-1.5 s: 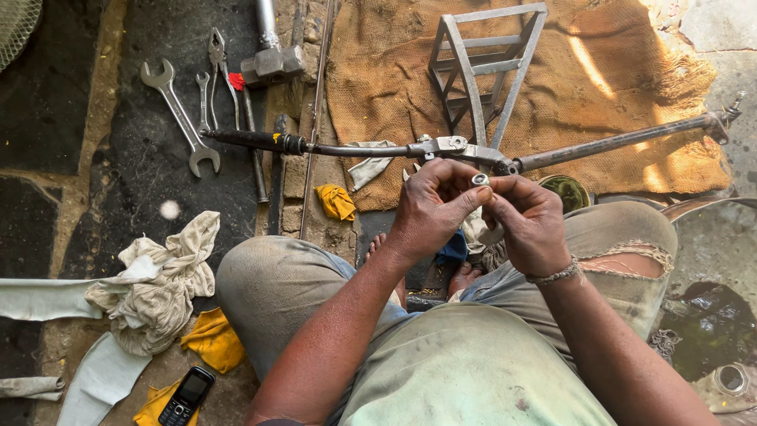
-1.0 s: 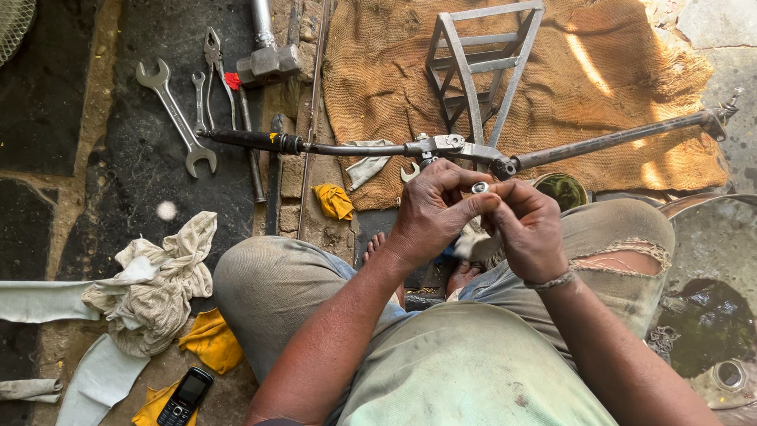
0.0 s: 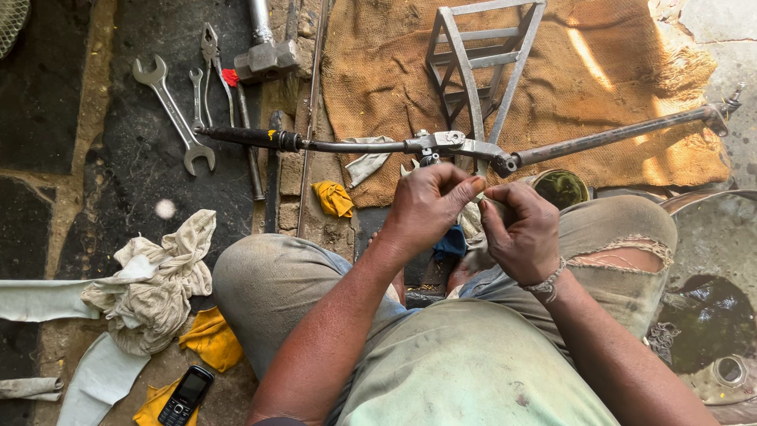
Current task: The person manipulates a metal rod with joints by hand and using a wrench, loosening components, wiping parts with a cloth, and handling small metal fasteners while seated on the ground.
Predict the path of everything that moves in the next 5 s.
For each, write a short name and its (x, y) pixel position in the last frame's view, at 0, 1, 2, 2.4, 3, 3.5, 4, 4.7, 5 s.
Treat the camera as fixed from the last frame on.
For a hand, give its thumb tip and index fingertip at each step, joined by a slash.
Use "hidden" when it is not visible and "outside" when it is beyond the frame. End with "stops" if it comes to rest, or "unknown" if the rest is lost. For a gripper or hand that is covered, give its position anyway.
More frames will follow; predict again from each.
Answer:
small silver nut: (481, 192) (483, 195) (480, 200) (480, 200) (479, 204) (479, 198) (463, 163) (467, 190) (451, 156)
small dirty cloth strip: (483, 211) (477, 221) (476, 229) (477, 235) (482, 242) (487, 244) (493, 236) (480, 204) hidden
left hand: (479, 187)/(475, 191) (484, 193)/(476, 190) (481, 203)/(475, 197) (481, 207)/(478, 197) (483, 212)/(487, 195) (480, 200)/(481, 191) (456, 165)/(462, 156) (473, 194)/(461, 183) (422, 152)/(424, 152)
right hand: (484, 202)/(489, 197) (485, 202)/(489, 196) (483, 204)/(486, 203) (484, 205)/(486, 205) (485, 206)/(482, 208) (489, 200)/(483, 209) (490, 203)/(496, 198) (469, 202)/(468, 183) (450, 167)/(451, 148)

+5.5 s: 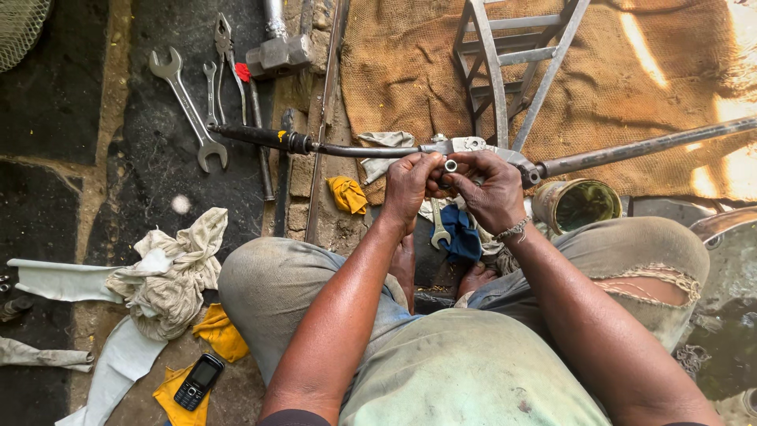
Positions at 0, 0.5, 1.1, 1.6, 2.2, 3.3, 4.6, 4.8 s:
left hand: (435, 154)/(445, 164) (444, 166)/(447, 168) (443, 165)/(448, 166) (444, 164)/(448, 166) (443, 164)/(447, 166) (415, 152)/(437, 165) stops

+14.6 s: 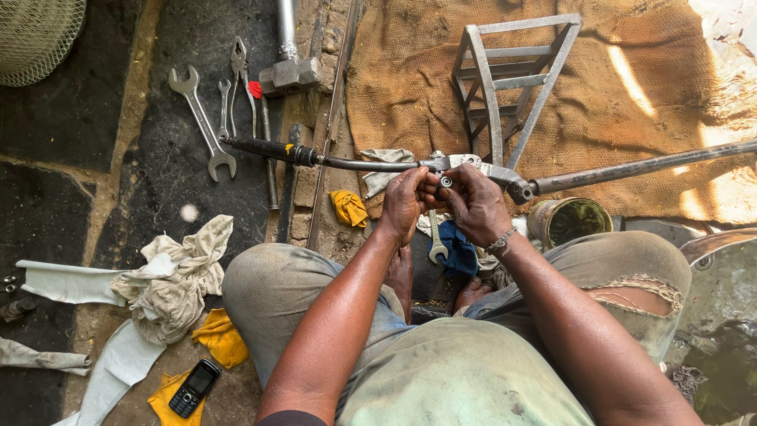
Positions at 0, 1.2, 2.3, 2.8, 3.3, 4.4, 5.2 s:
long jointed metal steering rod: (464, 163) (462, 163) (463, 163) (463, 163) (466, 162) (468, 170) (473, 176)
small dirty cloth strip: hidden hidden hidden (459, 224) hidden (510, 228) (513, 228)
left hand: (420, 168)/(435, 180) (421, 169)/(435, 180) (427, 173)/(430, 183) (434, 176)/(431, 183) (375, 152)/(375, 157) (365, 149)/(376, 160) (368, 149)/(379, 161)
right hand: (444, 190)/(447, 178) (438, 190)/(450, 183) (452, 195)/(456, 183) (484, 175)/(475, 170) (446, 192)/(448, 174) (445, 198)/(445, 202) (442, 206)/(440, 201)

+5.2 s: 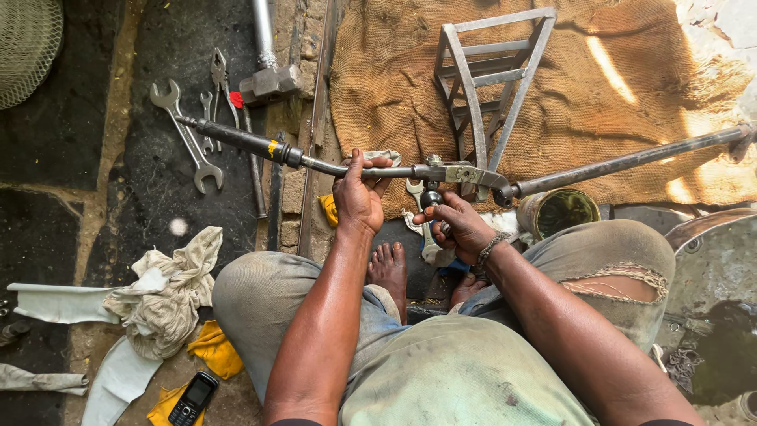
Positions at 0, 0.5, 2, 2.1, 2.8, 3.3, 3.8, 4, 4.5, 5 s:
long jointed metal steering rod: (459, 174) (461, 174) (462, 157) (467, 156) (463, 149) (469, 151) (466, 149) (462, 153) (480, 149) (489, 147)
small silver nut: (433, 160) (433, 160) (444, 141) (447, 141) (461, 115) (449, 111) (445, 112) (437, 112) (472, 105) (486, 103)
small dirty cloth strip: (502, 224) (503, 225) hidden hidden hidden (466, 215) (541, 179) (529, 168) (538, 174) (535, 176)
left hand: (354, 153)/(365, 164) (356, 153)/(366, 163) (357, 160)/(364, 162) (360, 160)/(366, 162) (383, 162)/(381, 156) (383, 148)/(384, 146) (380, 147)/(380, 145) (369, 148)/(372, 148) (407, 143)/(409, 138) (442, 128)/(445, 124)
right hand: (430, 206)/(428, 201) (430, 205)/(428, 194) (449, 166)/(447, 175) (447, 167)/(449, 168) (447, 153)/(456, 173) (512, 147)/(497, 162) (587, 125)/(574, 135) (575, 120)/(569, 132) (577, 122)/(574, 133) (572, 124)/(568, 136)

